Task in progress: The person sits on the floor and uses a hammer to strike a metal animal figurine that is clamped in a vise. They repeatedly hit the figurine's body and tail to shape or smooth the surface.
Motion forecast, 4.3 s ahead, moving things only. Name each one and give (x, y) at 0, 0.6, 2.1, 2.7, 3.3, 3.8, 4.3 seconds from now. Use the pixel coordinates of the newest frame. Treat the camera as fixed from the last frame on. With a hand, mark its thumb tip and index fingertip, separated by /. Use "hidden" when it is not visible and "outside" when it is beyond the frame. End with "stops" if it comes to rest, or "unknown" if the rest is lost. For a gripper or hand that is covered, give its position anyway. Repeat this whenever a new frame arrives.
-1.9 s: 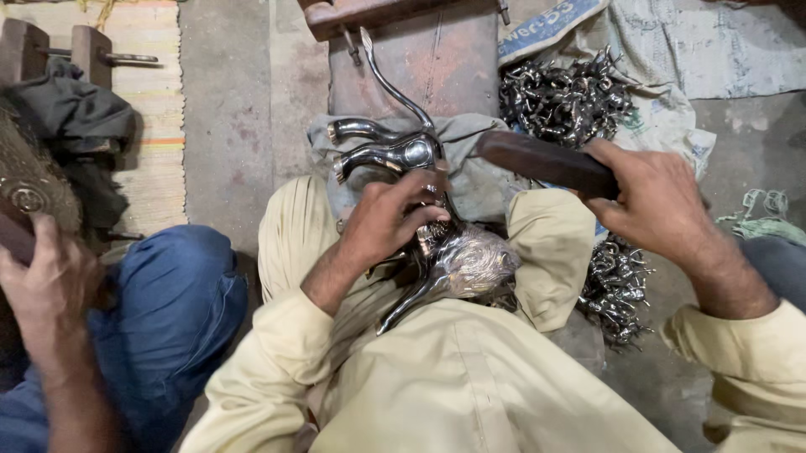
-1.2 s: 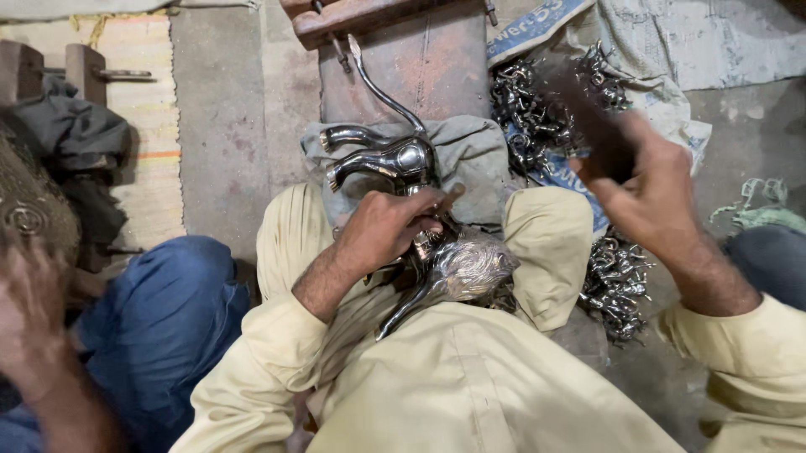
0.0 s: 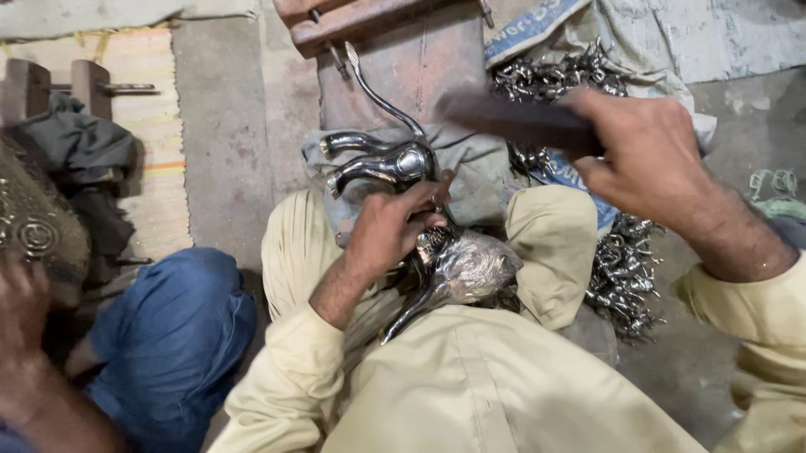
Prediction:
dark wooden mallet stick: (560, 128) (608, 159) (572, 148) (600, 203) (568, 190) (606, 162) (594, 219)
small metal chisel: (440, 195) (459, 203) (455, 202) (475, 208) (428, 192) (467, 194) (481, 210)
left hand: (444, 218)/(445, 183) (451, 227)/(459, 199) (457, 229)/(458, 197) (458, 228)/(471, 204) (441, 211)/(432, 190) (462, 222)/(464, 194) (462, 231)/(475, 207)
right hand: (575, 148)/(566, 112) (595, 190)/(608, 161) (582, 176)/(582, 139) (603, 221)/(605, 183) (576, 212)/(574, 173) (604, 179)/(586, 137) (593, 234)/(599, 200)

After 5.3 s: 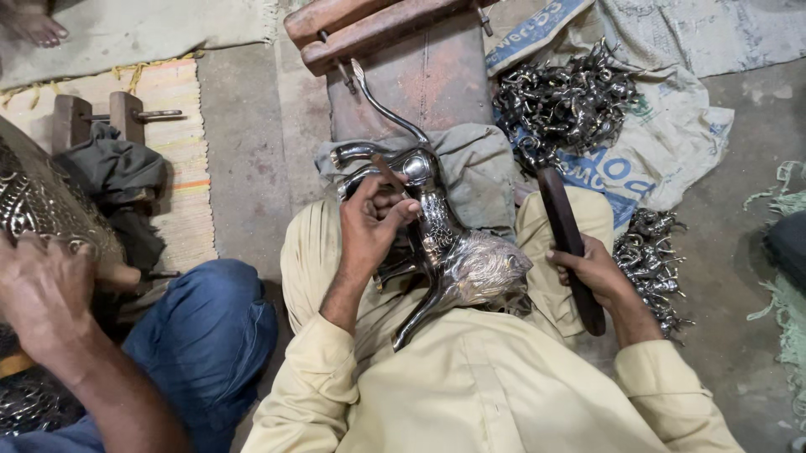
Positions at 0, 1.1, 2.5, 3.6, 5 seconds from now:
dark wooden mallet stick: (569, 249) (553, 132) (538, 115) (578, 156) (595, 204)
small metal chisel: (394, 180) (426, 191) (432, 184) (442, 193) (459, 214)
left hand: (410, 202)/(403, 177) (429, 214)/(422, 181) (434, 207)/(428, 176) (436, 214)/(444, 182) (443, 227)/(463, 208)
right hand: (545, 252)/(548, 246) (551, 140)/(528, 110) (552, 139)/(545, 107) (579, 167)/(564, 133) (599, 208)/(591, 180)

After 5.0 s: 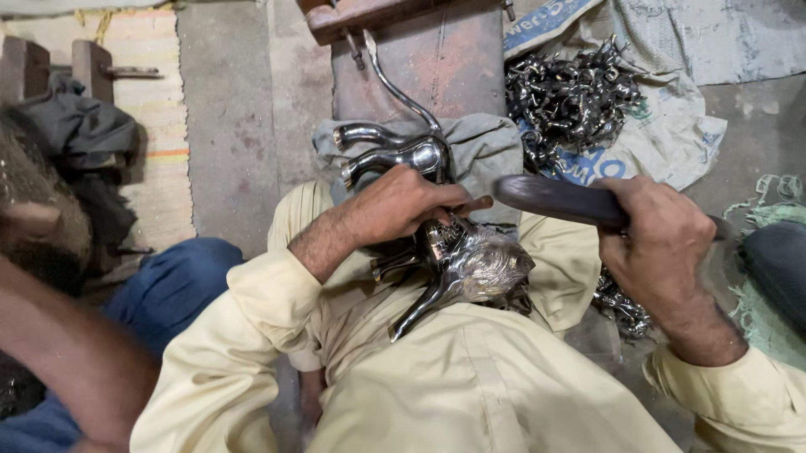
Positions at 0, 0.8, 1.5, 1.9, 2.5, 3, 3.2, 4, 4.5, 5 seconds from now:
dark wooden mallet stick: (604, 209) (550, 99) (604, 161) (611, 192) (625, 164) (591, 192) (601, 199) (570, 121) (595, 197) (574, 208)
small metal chisel: (465, 209) (413, 175) (457, 185) (461, 199) (471, 186) (471, 189) (422, 154) (446, 178) (469, 191) (460, 192)
left hand: (446, 221)/(469, 203) (434, 192)/(418, 174) (451, 204)/(459, 173) (446, 218)/(463, 198) (455, 207)/(472, 179) (453, 210)/(469, 183) (432, 181)/(428, 155) (445, 206)/(442, 176) (453, 212)/(468, 187) (455, 219)/(462, 189)
right hand: (607, 213)/(604, 185) (549, 125)/(526, 78) (602, 176)/(591, 141) (608, 203)/(605, 174) (588, 186)/(616, 165) (601, 212)/(596, 176) (599, 219)/(589, 173) (589, 152)/(582, 114) (600, 218)/(594, 173) (559, 231)/(569, 194)

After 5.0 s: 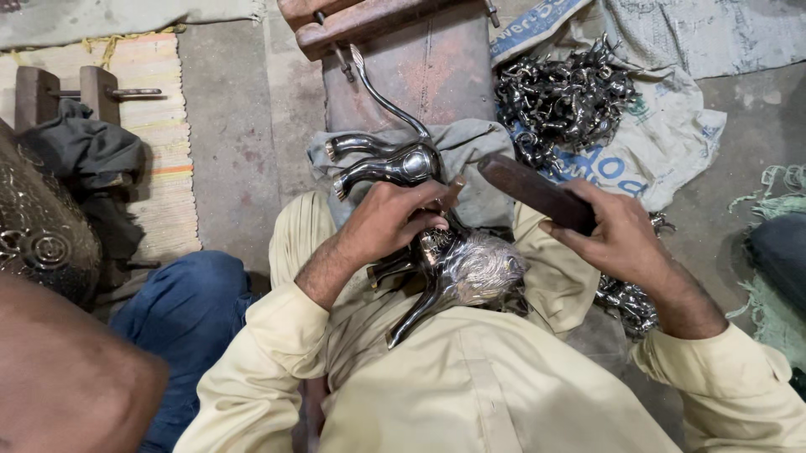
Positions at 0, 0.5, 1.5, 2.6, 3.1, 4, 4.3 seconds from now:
dark wooden mallet stick: (564, 208) (576, 152) (513, 97) (570, 134) (532, 113) (574, 135) (559, 122)
small metal chisel: (447, 199) (444, 195) (410, 196) (438, 180) (410, 184) (427, 184) (432, 181)
left hand: (444, 226)/(448, 196) (439, 222)/(442, 195) (428, 214)/(413, 196) (436, 206)/(434, 176) (425, 208)/(412, 182) (436, 204)/(427, 176) (432, 208)/(430, 178)
right hand: (550, 231)/(559, 194) (581, 171)/(568, 129) (521, 112)/(494, 74) (574, 152)/(552, 117) (532, 129)/(503, 98) (577, 151)/(545, 118) (566, 144)/(560, 106)

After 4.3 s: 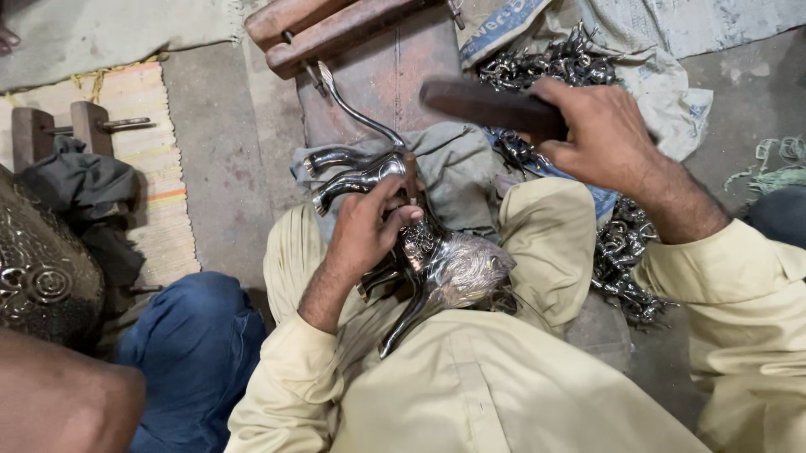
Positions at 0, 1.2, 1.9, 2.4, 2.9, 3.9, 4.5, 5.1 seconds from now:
dark wooden mallet stick: (529, 116) (445, 92) (503, 105) (503, 103) (447, 88) (418, 90) (433, 56) (519, 122)
small metal chisel: (411, 182) (355, 206) (375, 180) (398, 185) (377, 180) (349, 190) (364, 175) (324, 200)
left hand: (414, 209)/(409, 179) (392, 211)/(373, 214) (395, 202)/(386, 183) (401, 209)/(396, 179) (397, 203)/(384, 190) (381, 196)/(365, 194) (383, 194)/(375, 176) (350, 210)/(339, 196)
right hand: (537, 136)/(529, 100) (420, 114)/(386, 107) (506, 128)/(486, 95) (528, 123)/(501, 83) (459, 109)/(421, 75) (421, 103)/(381, 80) (452, 78)/(414, 40) (508, 160)/(511, 128)

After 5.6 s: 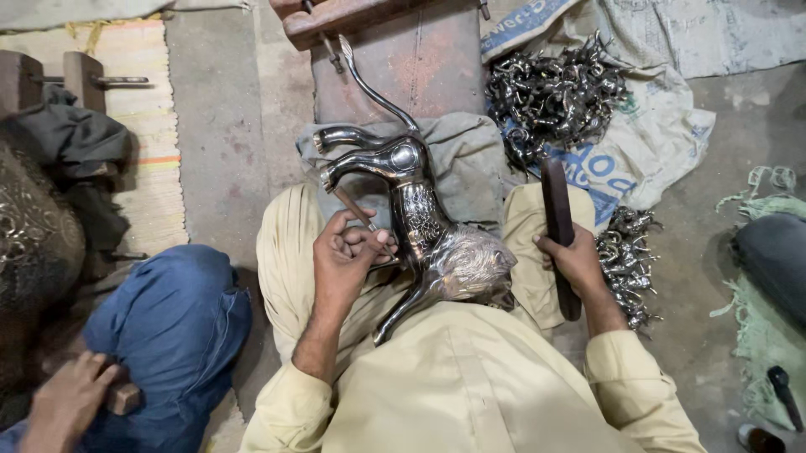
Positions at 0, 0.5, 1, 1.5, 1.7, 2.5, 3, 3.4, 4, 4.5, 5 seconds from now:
dark wooden mallet stick: (562, 237) (556, 230) (565, 224) (550, 133) (542, 138) (557, 143) (556, 144) (552, 171) (577, 160) (564, 193) (589, 218)
small metal chisel: (356, 210) (368, 211) (408, 193) (418, 191) (422, 194) (421, 197) (425, 204) (425, 203) (429, 206) (408, 186) (451, 224)
left hand: (384, 233)/(374, 214) (391, 230)/(377, 206) (419, 216)/(403, 190) (416, 211)/(413, 184) (420, 215)/(416, 186) (420, 218)/(422, 188) (417, 225)/(428, 195) (423, 223)/(424, 196) (424, 225)/(427, 196) (420, 211)/(408, 188) (422, 234)/(451, 213)
right hand: (533, 237)/(542, 237) (528, 232)/(538, 232) (551, 230)/(543, 217) (550, 150)/(528, 118) (549, 159)/(533, 126) (538, 159)/(550, 119) (562, 168)/(544, 134) (543, 188)/(545, 151) (565, 171)/(550, 138) (555, 218)/(559, 186) (569, 227)/(581, 194)

